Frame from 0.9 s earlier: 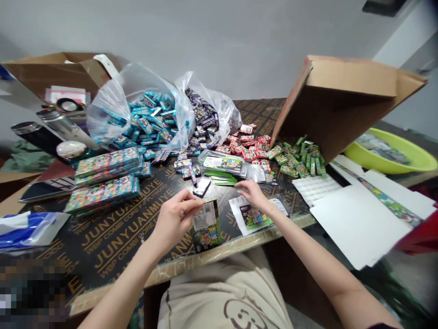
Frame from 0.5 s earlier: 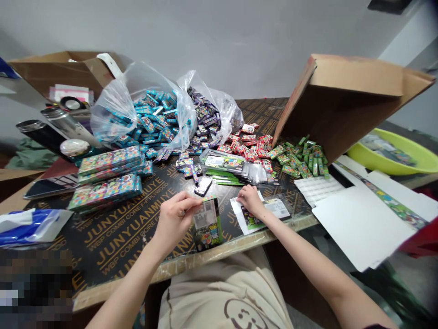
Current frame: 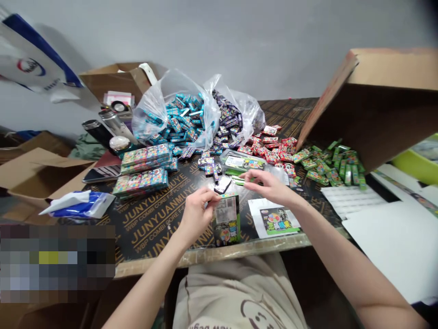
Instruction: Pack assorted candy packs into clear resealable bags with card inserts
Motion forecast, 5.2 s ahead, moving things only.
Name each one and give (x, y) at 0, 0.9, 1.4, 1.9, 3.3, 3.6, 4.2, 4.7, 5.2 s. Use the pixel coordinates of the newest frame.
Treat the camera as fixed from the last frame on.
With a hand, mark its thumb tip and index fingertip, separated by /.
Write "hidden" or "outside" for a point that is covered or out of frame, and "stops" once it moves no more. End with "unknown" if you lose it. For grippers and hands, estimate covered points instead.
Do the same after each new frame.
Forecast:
clear bag filled with candy packs: (227, 220) (220, 216) (197, 224) (214, 219) (209, 230) (206, 233) (211, 226) (133, 182) (135, 180)
flat clear bag with card insert: (246, 163) (246, 163) (246, 163) (246, 163) (246, 163) (246, 163) (246, 163) (244, 166) (207, 201)
left hand: (216, 201)/(223, 204) (206, 203)/(208, 195) (205, 233)/(212, 214) (210, 202)/(207, 192) (211, 209)/(210, 214) (210, 213)/(210, 214) (215, 219)/(211, 206) (150, 191)/(150, 179) (191, 197)/(208, 191)
right hand: (246, 188)/(247, 190) (236, 186)/(235, 183) (253, 202)/(253, 203) (243, 192)/(244, 178) (216, 196)/(221, 196) (210, 206)/(215, 206) (219, 192)/(216, 184) (257, 176)/(253, 173) (235, 201)/(222, 196)

